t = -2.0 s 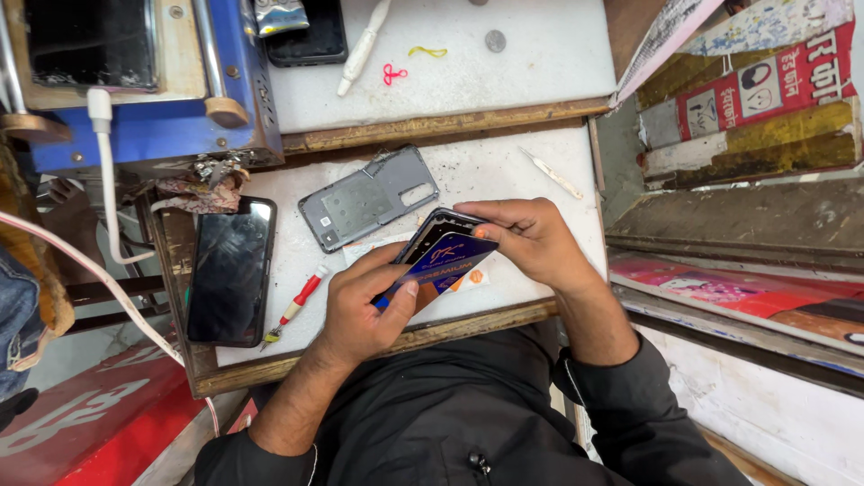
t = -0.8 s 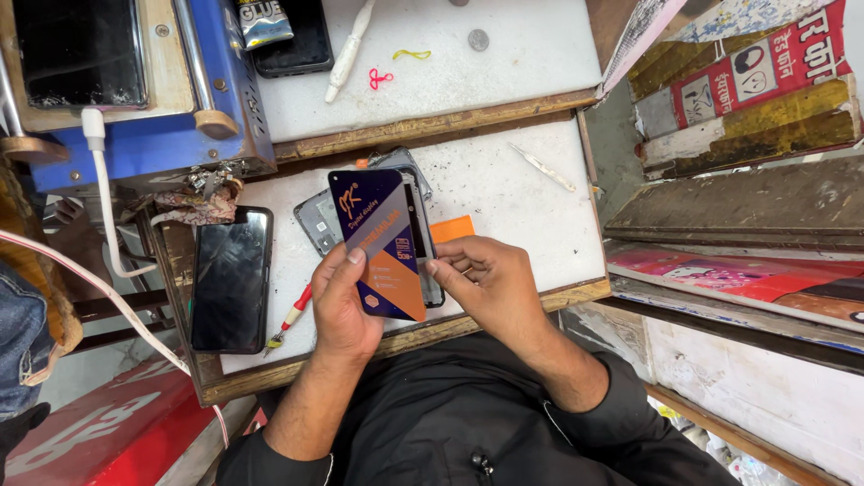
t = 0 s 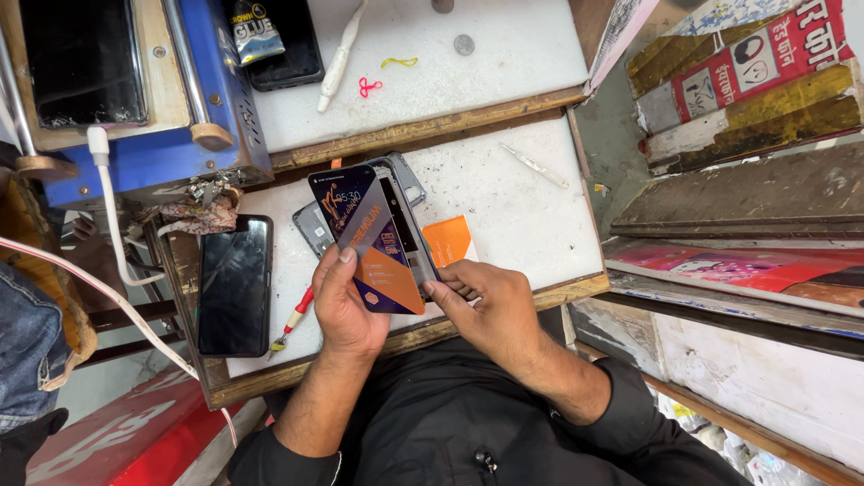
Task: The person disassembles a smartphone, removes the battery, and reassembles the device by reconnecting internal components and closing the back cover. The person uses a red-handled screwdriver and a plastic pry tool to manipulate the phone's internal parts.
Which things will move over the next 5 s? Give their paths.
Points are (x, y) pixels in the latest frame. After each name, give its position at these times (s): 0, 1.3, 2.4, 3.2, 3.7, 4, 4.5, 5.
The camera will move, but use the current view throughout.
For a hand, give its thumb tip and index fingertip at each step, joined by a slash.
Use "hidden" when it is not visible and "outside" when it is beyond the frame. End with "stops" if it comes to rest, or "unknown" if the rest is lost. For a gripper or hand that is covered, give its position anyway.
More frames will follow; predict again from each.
opened smartphone with orange and blue screen film: (375, 238) (442, 239) stops
left hand: (346, 253)/(363, 230) (404, 252)/(393, 224) (401, 275)/(393, 256) (399, 275)/(386, 256) (412, 264)/(401, 248) (415, 256)/(405, 238) (419, 268)/(399, 253) (410, 291)/(393, 294)
right hand: (428, 287)/(435, 277) (475, 189)/(438, 192) (489, 191)/(459, 183) (490, 191)/(458, 186) (488, 192)/(452, 188) stops

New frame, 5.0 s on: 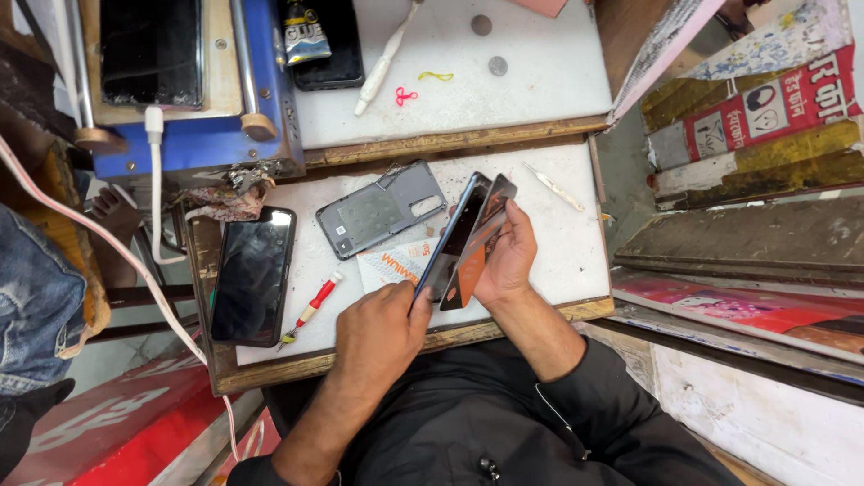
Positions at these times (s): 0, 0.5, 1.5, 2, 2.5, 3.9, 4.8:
opened smartphone with orange and blue screen film: (463, 240) (442, 254) (419, 228) (411, 223) (405, 229) (429, 270) (454, 244)
left hand: (428, 293)/(411, 295) (443, 248)/(449, 233) (384, 214)/(411, 198) (377, 213)/(404, 191) (376, 219)/(400, 193) (416, 276)/(437, 255) (450, 264)/(455, 241)
right hand: (512, 201)/(474, 196) (474, 201)/(439, 205) (483, 276)/(483, 274) (477, 278)/(468, 270) (443, 305)/(435, 309) (463, 242)/(466, 221) (496, 214)/(479, 191)

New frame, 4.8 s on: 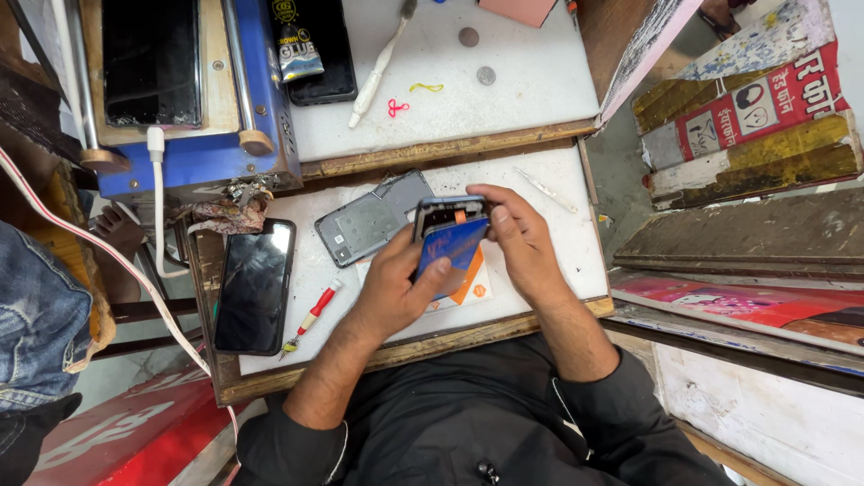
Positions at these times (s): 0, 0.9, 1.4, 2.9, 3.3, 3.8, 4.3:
opened smartphone with orange and blue screen film: (450, 246) (450, 267) (455, 246) (432, 279) stops
left hand: (446, 265)/(450, 243) (444, 282)/(426, 221) (401, 297)/(403, 266) (420, 321)/(421, 288) (426, 318)/(419, 257) (430, 316)/(418, 247) (430, 316)/(416, 244)
right hand: (489, 215)/(472, 193) (479, 244)/(476, 218) (499, 225)/(494, 197) (489, 310)/(480, 254) (472, 260)/(464, 238) (466, 244)/(460, 238) (591, 203)/(590, 204)

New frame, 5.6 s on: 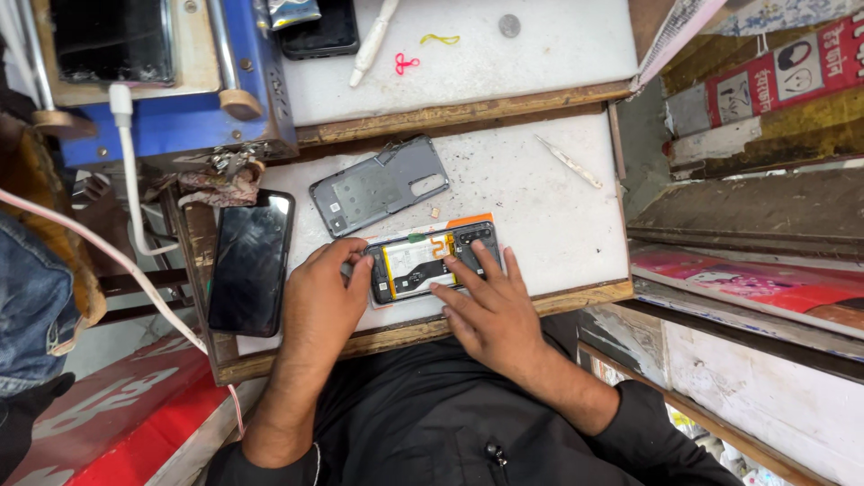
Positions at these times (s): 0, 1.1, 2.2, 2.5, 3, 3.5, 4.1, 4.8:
left hand: (368, 260)/(362, 243) (341, 272)/(331, 281) (369, 260)/(366, 269) (369, 262)/(365, 273) (365, 254)/(363, 274) (364, 262)/(361, 276) (373, 288)/(368, 298) (372, 287)/(370, 301)
right hand: (449, 313)/(434, 286) (440, 321)/(428, 285) (411, 330)/(394, 288) stops

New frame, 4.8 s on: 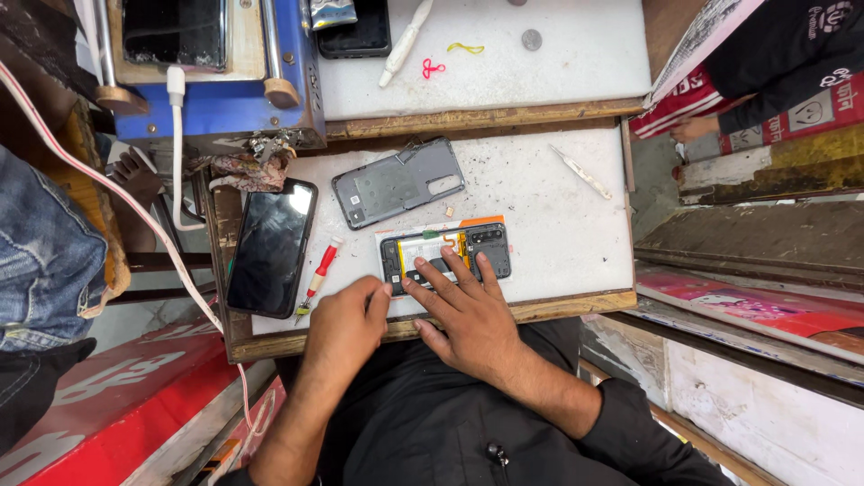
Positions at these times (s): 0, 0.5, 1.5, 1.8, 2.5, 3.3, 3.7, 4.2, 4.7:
left hand: (387, 280)/(384, 294) (388, 277)/(382, 288) (386, 276)/(379, 285) (385, 268)/(377, 278) (385, 271)/(378, 280) (386, 270)/(378, 278) (385, 270)/(379, 279) (387, 277)/(380, 285) (390, 285)/(382, 293)

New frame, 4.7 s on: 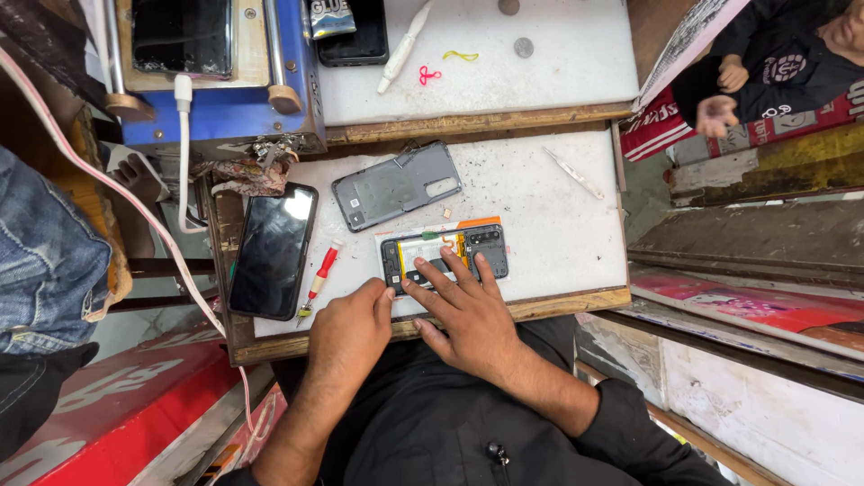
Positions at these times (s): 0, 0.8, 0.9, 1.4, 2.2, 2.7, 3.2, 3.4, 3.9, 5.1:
left hand: (391, 286)/(383, 295) (387, 268)/(379, 276) (389, 281)/(380, 290) (385, 264)/(377, 275) (384, 271)/(376, 280) (387, 280)/(376, 284) (384, 281)/(377, 281) (383, 277)/(379, 280) (387, 288)/(374, 294) (391, 300)/(382, 285)

